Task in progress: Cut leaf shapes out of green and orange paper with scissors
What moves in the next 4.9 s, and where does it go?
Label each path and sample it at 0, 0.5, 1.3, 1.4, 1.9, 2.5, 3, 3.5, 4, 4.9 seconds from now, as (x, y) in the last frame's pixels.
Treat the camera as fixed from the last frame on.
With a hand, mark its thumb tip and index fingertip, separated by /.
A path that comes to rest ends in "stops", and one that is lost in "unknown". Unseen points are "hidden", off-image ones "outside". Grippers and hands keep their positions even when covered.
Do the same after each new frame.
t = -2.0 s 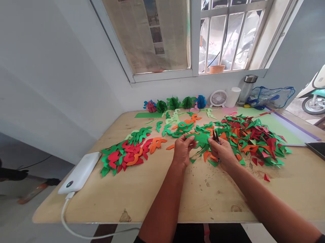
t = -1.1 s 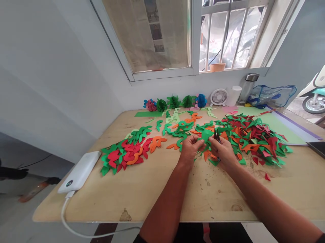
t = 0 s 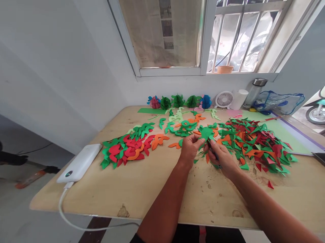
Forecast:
small black thread snips: (212, 149) (212, 149) (211, 149) (211, 149) (212, 149) (211, 150) (212, 150) (211, 150) (212, 150) (220, 142)
green paper leaf cutout: (206, 134) (207, 134) (206, 134) (207, 134) (207, 134) (207, 136) (207, 137) (208, 137) (208, 136) (208, 141)
right hand: (210, 140)/(207, 152) (209, 141)/(207, 153) (209, 141)/(207, 153) (209, 141)/(207, 153) (209, 141)/(207, 153) (208, 141)/(207, 154) (209, 141)/(209, 154) (209, 141)/(210, 154) (210, 140)/(213, 154) (211, 142)/(216, 148)

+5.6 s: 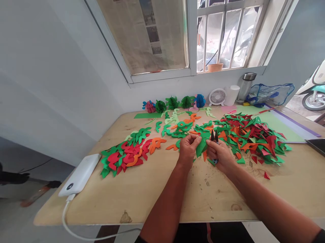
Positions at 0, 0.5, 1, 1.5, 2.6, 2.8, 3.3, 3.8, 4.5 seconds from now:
small black thread snips: (214, 139) (213, 140) (209, 147) (207, 151) stops
green paper leaf cutout: (203, 142) (203, 142) (197, 135) (200, 136) stops
left hand: (204, 137)/(200, 142) (205, 139)/(201, 142) (196, 135)/(192, 136) (198, 136)/(195, 138) stops
right hand: (205, 140)/(215, 148) (205, 140)/(213, 149) (208, 136)/(203, 148) (202, 140)/(207, 154) (202, 140)/(209, 157) (203, 140)/(210, 157) (202, 139)/(208, 154) stops

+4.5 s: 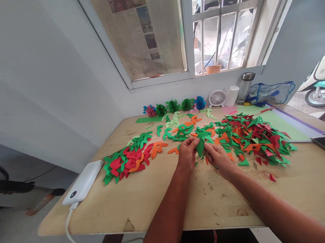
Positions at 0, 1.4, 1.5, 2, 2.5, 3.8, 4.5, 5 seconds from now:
small black thread snips: (209, 153) (214, 143) (216, 142) (213, 143) (208, 151) stops
right hand: (203, 142)/(210, 156) (206, 143)/(209, 146) (207, 141)/(210, 145) (209, 139)/(208, 145) (204, 141)/(205, 153) stops

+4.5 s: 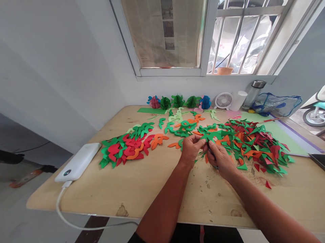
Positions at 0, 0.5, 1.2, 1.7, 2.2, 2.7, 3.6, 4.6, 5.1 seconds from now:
right hand: (208, 141)/(207, 153) (208, 141)/(206, 153) (208, 141)/(206, 152) (207, 142)/(206, 152) (205, 143)/(206, 155) (207, 141)/(205, 153) (210, 140)/(211, 155) stops

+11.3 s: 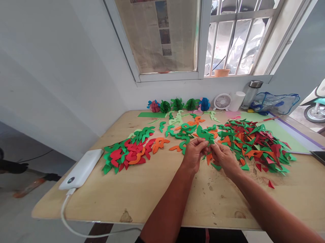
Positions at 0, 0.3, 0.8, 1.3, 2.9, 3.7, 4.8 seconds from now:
green paper leaf cutout: (205, 135) (204, 136) (204, 137) (204, 137) (206, 139) (206, 139) (189, 131)
left hand: (210, 141)/(206, 145) (207, 140)/(204, 144) (204, 139)/(202, 142) (203, 139)/(200, 143) (207, 141)/(206, 143) (206, 143)/(204, 145) (195, 140)/(190, 140)

